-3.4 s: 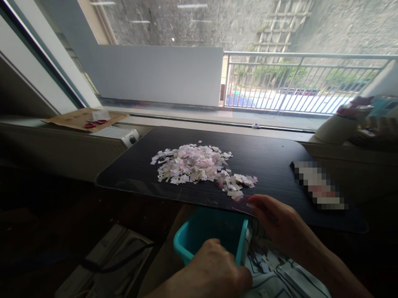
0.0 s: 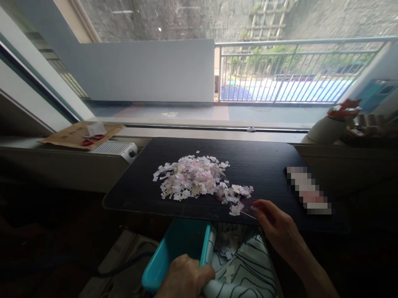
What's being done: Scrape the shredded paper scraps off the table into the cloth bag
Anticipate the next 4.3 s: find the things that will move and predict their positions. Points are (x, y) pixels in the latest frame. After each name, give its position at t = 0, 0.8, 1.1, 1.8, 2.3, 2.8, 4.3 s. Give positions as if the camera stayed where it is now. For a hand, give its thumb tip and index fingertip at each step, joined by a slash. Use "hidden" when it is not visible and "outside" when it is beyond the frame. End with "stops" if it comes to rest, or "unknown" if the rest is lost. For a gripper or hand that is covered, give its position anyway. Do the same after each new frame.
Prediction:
teal plastic bin: (178, 250) (183, 247) (181, 245) (183, 243) (182, 244) (183, 244) (186, 243)
clear pink plastic scraper: (250, 209) (247, 214) (247, 219) (250, 208) (248, 210) (252, 211) (251, 216)
left hand: (205, 293)/(205, 287) (205, 290)/(208, 288) (204, 282)/(207, 284) (202, 279)/(208, 279) (201, 278)/(208, 280) (204, 277)/(208, 281) (208, 281)/(210, 284)
right hand: (257, 211)/(252, 207) (254, 213)/(250, 209) (257, 217)/(251, 216) (258, 210)/(252, 205) (257, 212)/(252, 207) (262, 215)/(256, 210) (257, 219)/(252, 214)

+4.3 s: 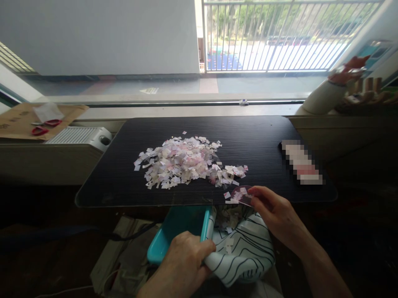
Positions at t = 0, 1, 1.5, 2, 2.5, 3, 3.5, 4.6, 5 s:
white cloth bag with black lines: (239, 244) (239, 245) (239, 244) (240, 245) (240, 245) (241, 243) (241, 243) (247, 244) (248, 244)
clear pink plastic scraper: (246, 197) (241, 196) (240, 197) (249, 196) (249, 198) (241, 196) (236, 199) (249, 190) (245, 194)
left hand: (206, 261)/(208, 264) (205, 260)/(208, 262) (204, 262)/(207, 264) (205, 260)/(209, 262) (207, 262)/(210, 261) (206, 261)/(210, 263) (207, 260)/(209, 263) (214, 261)/(214, 265) (215, 262)/(217, 263)
right hand: (252, 200)/(247, 195) (250, 200)/(245, 196) (252, 198)/(245, 194) (260, 200)/(254, 195) (259, 201)/(254, 196) (253, 200)/(248, 195) (249, 201)/(243, 198) (261, 194)/(256, 189) (258, 199)/(253, 195)

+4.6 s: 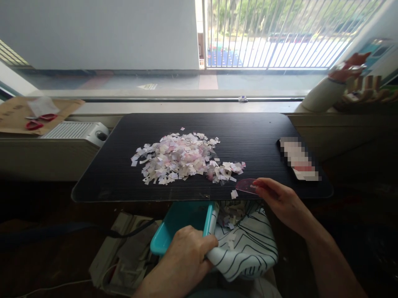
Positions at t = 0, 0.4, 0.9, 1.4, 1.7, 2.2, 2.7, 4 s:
teal plastic bin: (183, 223) (183, 223) (184, 224) (183, 224) (185, 224) (185, 223) (184, 223) (208, 223)
white cloth bag with black lines: (243, 238) (244, 239) (244, 240) (243, 238) (246, 240) (246, 240) (245, 240) (268, 250)
clear pink plastic scraper: (246, 186) (242, 190) (247, 191) (251, 195) (245, 189) (251, 193) (246, 194) (234, 184)
left hand: (210, 255)/(210, 258) (211, 256)/(213, 257) (211, 256)/(213, 257) (211, 255)/(212, 256) (213, 256)/(215, 256) (214, 255)/(215, 256) (212, 257)/(213, 259) (238, 265)/(232, 264)
right hand: (258, 190)/(253, 185) (254, 195)/(250, 191) (256, 194)/(252, 189) (261, 196)/(257, 193) (256, 192)/(253, 189) (261, 196)/(257, 191) (258, 194)/(254, 193) (245, 185)/(240, 183)

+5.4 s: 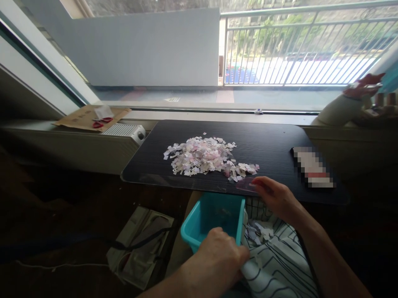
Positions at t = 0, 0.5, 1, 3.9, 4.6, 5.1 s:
white cloth bag with black lines: (275, 250) (274, 239) (273, 238) hidden hidden hidden
clear pink plastic scraper: (247, 185) (239, 180) (239, 185) (256, 189) (263, 183) (259, 190)
left hand: (243, 272)/(238, 268) (246, 259)/(239, 254) (243, 258)/(237, 253) unknown
right hand: (256, 188)/(252, 186) (252, 182)/(247, 181) (249, 183)/(244, 182) (265, 189)/(263, 184) (273, 186)/(272, 181) (269, 193)/(267, 188)

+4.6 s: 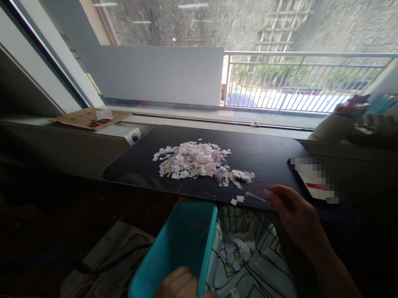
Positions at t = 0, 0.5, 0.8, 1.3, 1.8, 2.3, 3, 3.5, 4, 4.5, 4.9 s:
teal plastic bin: hidden hidden hidden (176, 250) (204, 239) (226, 239) (224, 239) stops
white cloth bag with black lines: hidden hidden hidden (248, 261) (268, 265) (293, 278) (295, 277) (293, 277) stops
clear pink plastic scraper: (258, 192) (254, 200) (253, 196) (244, 203) (260, 193) (252, 204) (252, 181) (251, 180) (247, 195) (248, 198) (253, 193)
right hand: (269, 196)/(269, 190) (265, 203)/(263, 198) (264, 201)/(262, 196) (256, 206)/(253, 202) (270, 198)/(269, 192) (266, 208)/(262, 202) (263, 187)/(260, 182) (261, 187)/(258, 182) (259, 199)/(255, 194) (260, 203)/(256, 197) (263, 200)/(260, 195)

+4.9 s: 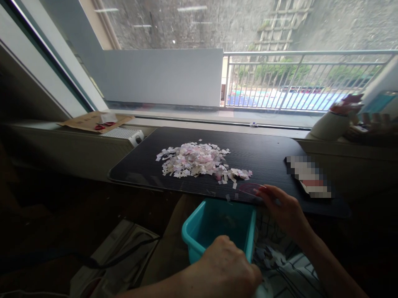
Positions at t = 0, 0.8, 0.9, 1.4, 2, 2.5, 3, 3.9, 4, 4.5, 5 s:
teal plastic bin: (221, 230) (214, 230) (209, 232) (173, 250) (179, 239) (183, 232) stops
white cloth bag with black lines: (284, 263) (278, 270) (275, 271) (239, 268) (241, 257) (239, 250) (242, 247) (242, 246) (242, 245) (244, 248) (243, 249)
clear pink plastic scraper: (251, 190) (235, 197) (239, 196) (236, 203) (248, 197) (261, 188) (246, 186) (253, 185) (252, 185) (250, 188) (247, 194)
left hand: (246, 292)/(242, 285) (236, 293)/(234, 289) (230, 294)/(228, 291) outside/(201, 296) (202, 289)/(205, 287) (208, 278)/(206, 277) (211, 286)/(203, 283) (207, 274)/(208, 270) (207, 273)/(208, 270) (206, 273)/(207, 273) (205, 272)/(207, 275)
right hand: (259, 196)/(257, 191) (249, 200)/(246, 196) (251, 201)/(248, 197) (248, 212)/(249, 204) (263, 205)/(264, 199) (274, 196)/(274, 190) (254, 188)/(251, 183) (262, 188)/(259, 183) (263, 188)/(260, 183) (258, 191)/(256, 187) (258, 198)/(255, 194)

